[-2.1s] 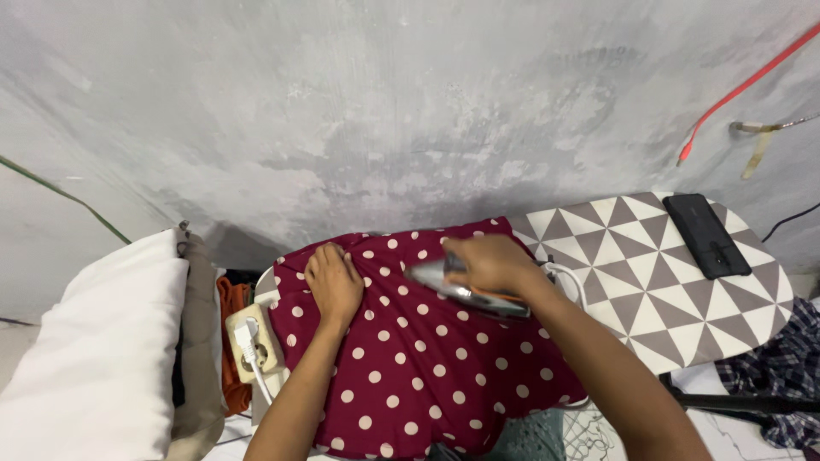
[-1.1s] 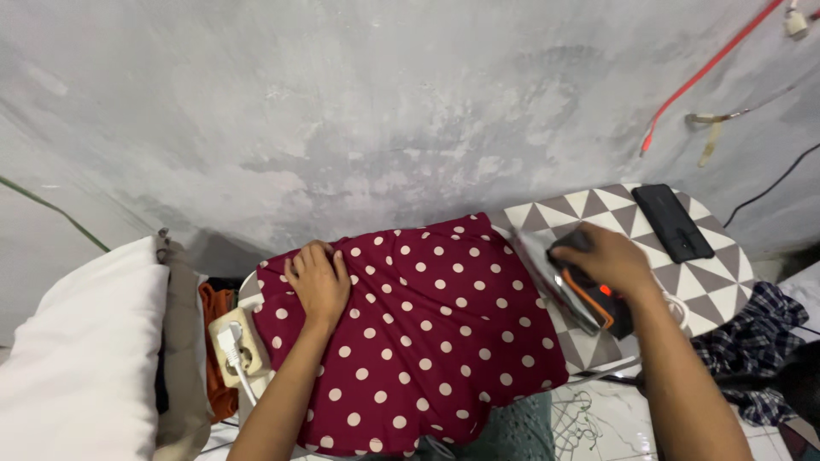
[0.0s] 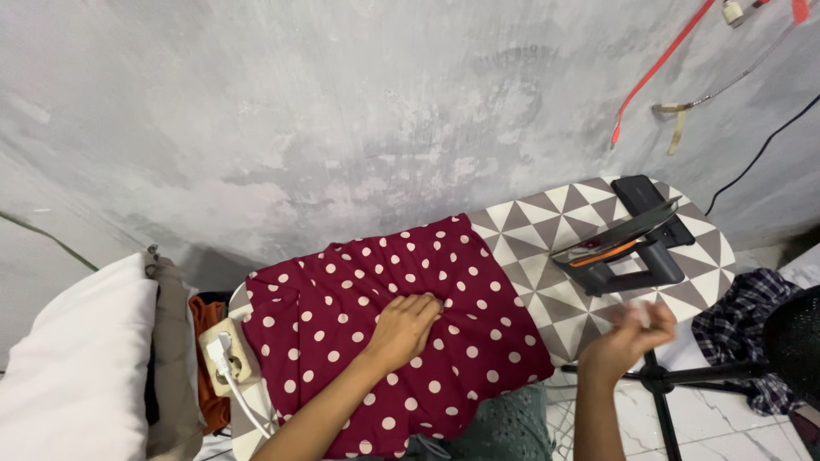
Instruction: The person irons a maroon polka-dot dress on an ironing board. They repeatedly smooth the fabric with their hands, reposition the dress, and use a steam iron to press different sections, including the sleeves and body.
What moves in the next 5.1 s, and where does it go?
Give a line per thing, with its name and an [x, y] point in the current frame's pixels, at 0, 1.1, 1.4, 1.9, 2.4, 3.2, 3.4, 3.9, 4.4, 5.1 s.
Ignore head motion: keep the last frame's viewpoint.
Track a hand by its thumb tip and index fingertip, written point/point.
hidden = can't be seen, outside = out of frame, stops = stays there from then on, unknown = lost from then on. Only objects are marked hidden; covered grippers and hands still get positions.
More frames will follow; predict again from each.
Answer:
maroon polka-dot dress: [391, 333] [395, 348] [391, 338] [418, 334] [408, 339] [400, 336] [382, 339] [365, 300] [336, 242] [340, 197]
left hand: [435, 315]/[434, 310] [459, 457]/[458, 433] [453, 309]/[428, 281] [353, 277]/[334, 263] [336, 302]/[317, 293] [344, 281]/[335, 274] [334, 284]/[323, 273] [268, 204]/[268, 190] [157, 135]/[151, 112] [51, 86]/[7, 52]
right hand: [635, 308]/[655, 306] [461, 269]/[479, 275] [498, 240]/[494, 244] [551, 353]/[556, 365] [546, 368]/[559, 379] [378, 257]/[359, 250] [391, 232]/[383, 226] [486, 162]/[509, 153] [559, 77]/[553, 65] [774, 9]/outside

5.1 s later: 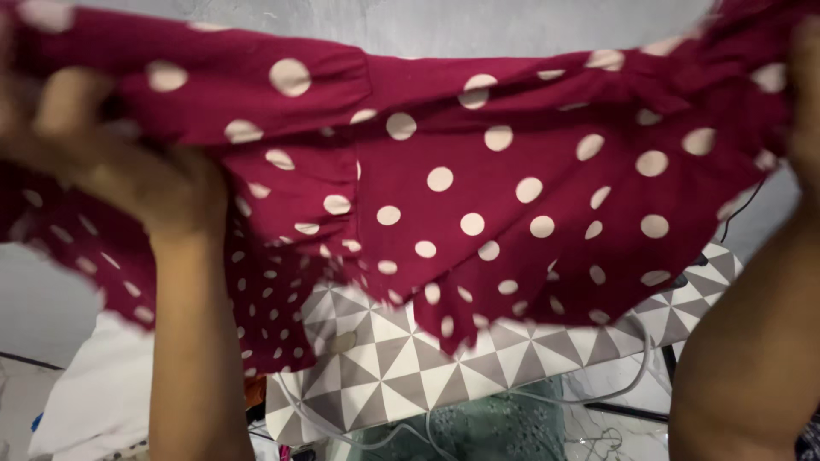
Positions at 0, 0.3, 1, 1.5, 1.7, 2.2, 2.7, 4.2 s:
maroon polka-dot dress: [397, 186] [394, 238] [414, 295] [414, 301] [413, 301] [418, 306] [421, 301] [414, 304]
left hand: [168, 106]/[148, 81] [307, 145]/[318, 103] [376, 336]/[385, 313] [367, 350]/[374, 326] [437, 382]/[461, 353] [504, 394]/[513, 377] [494, 333]/[496, 343] [440, 362]/[450, 356]
right hand: [769, 48]/[791, 29] [544, 116]/[566, 79] [488, 417]/[486, 384] [547, 418]/[553, 396] [551, 352]/[564, 333] [576, 332]/[589, 331] [505, 371]/[521, 334] [530, 435]/[534, 420]

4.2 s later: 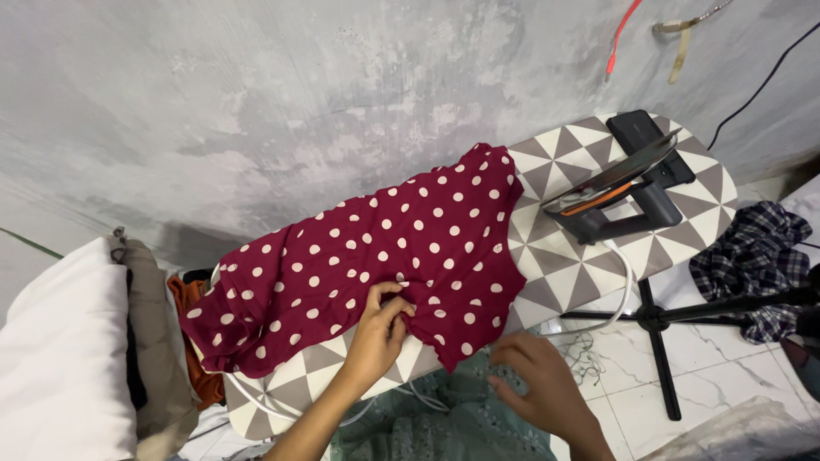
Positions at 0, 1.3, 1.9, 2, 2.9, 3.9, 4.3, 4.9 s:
maroon polka-dot dress: [365, 262] [367, 256] [366, 254] [364, 255] [351, 256] [346, 261] stops
gray and orange steam iron: [614, 195] [614, 195] [614, 195] [614, 195] [614, 195] [562, 228] [479, 300] [474, 305]
left hand: [400, 318]/[410, 312] [445, 318]/[442, 311] [447, 306]/[438, 277] [439, 295]/[425, 259] [423, 308]/[408, 269] [428, 339]/[428, 327] [401, 297]/[381, 273] [395, 297]/[379, 272]
right hand: [495, 379]/[499, 365] [519, 313]/[515, 300] [484, 317]/[482, 297] [489, 295]/[485, 274] [614, 273]/[657, 259] [569, 234]/[594, 220] [451, 311]/[468, 278] [449, 311]/[471, 288]

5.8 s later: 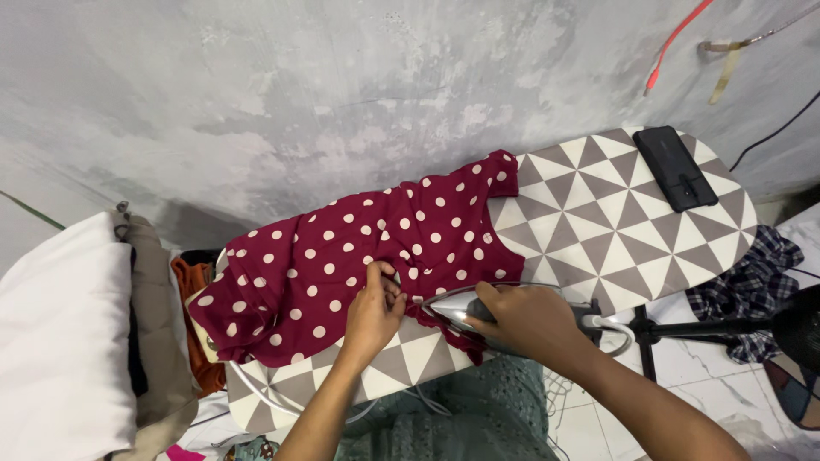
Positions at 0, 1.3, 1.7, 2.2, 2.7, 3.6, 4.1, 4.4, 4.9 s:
gray and orange steam iron: [500, 315] [496, 270] [483, 271] [464, 251] [474, 250] [443, 265] [392, 267] [398, 265] [407, 247]
left hand: [402, 297]/[390, 275] [407, 304]/[350, 262] [407, 304]/[340, 267] [378, 288]/[287, 277] [326, 281]/[257, 268] [303, 292]/[292, 279] stops
right hand: [469, 323]/[490, 298] [473, 277]/[489, 253] [461, 291]/[462, 260] [433, 251]/[447, 221] [440, 244]/[461, 223] [421, 290]/[417, 253] [362, 287]/[365, 251] [374, 288]/[370, 252] [371, 252]/[391, 224]

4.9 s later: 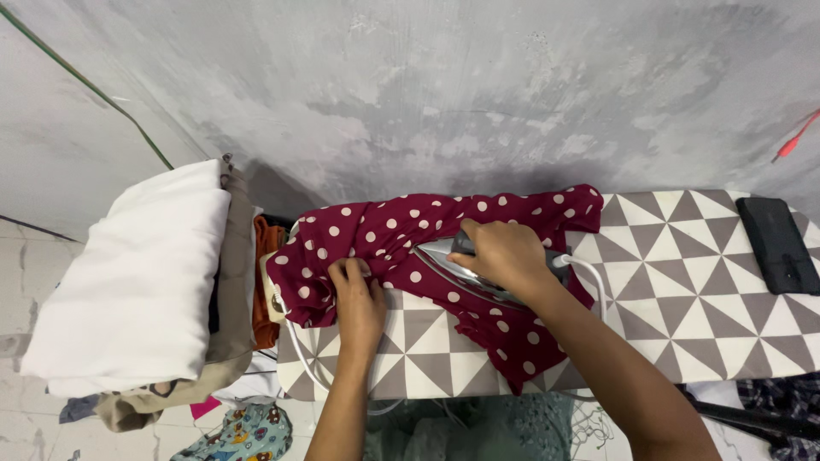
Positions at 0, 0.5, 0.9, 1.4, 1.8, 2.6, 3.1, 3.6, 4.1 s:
maroon polka-dot dress: [429, 256] [434, 258] [440, 255] [464, 276] [468, 284] [450, 282] [458, 285] stops
gray and orange steam iron: [484, 265] [579, 288] [653, 309] [728, 343] [713, 345] [650, 334] [644, 335] [586, 381] [593, 359]
left hand: [372, 283]/[364, 268] [373, 287]/[364, 266] [514, 377]/[537, 339] [564, 439]/[592, 426] outside [378, 208]/[373, 196] [439, 283]/[443, 258] [480, 374]/[442, 289] [479, 371]/[442, 289]
right hand: [450, 262]/[474, 238] [548, 270]/[572, 253] [635, 277]/[672, 271] [732, 312]/[766, 319] [712, 315]/[749, 315] [628, 304]/[664, 304] [620, 305]/[650, 300] [555, 377]/[578, 364] [565, 367]/[574, 339]

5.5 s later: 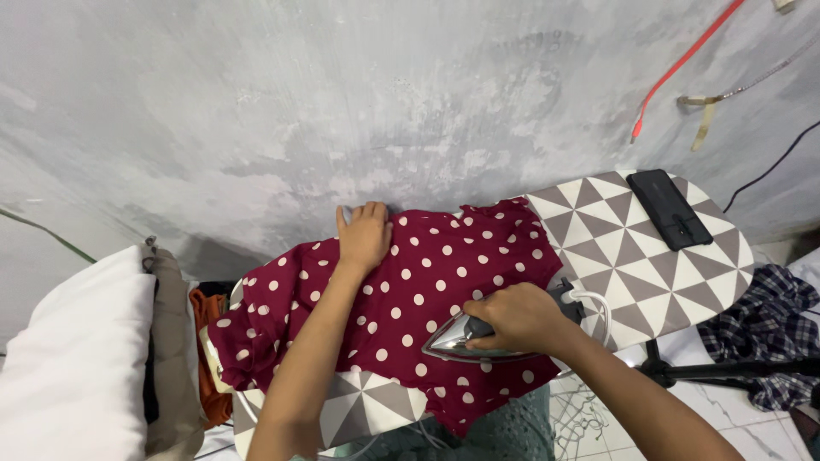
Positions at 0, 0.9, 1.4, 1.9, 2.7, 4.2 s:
maroon polka-dot dress: [397, 301] [393, 312] [393, 312] [393, 312] [393, 312] [401, 329]
gray and orange steam iron: [496, 329] [446, 294] [442, 317] [451, 274] [600, 283] [682, 294]
left hand: [388, 225]/[382, 211] [385, 373]/[334, 323] [348, 360]/[339, 333] [351, 366]/[339, 338] [364, 376]/[352, 332] [342, 390]/[329, 362]
right hand: [470, 349]/[475, 315] [419, 294]/[431, 278] [423, 338]/[428, 309] [425, 270]/[437, 256] [586, 255]/[614, 247] [525, 308]/[541, 280]

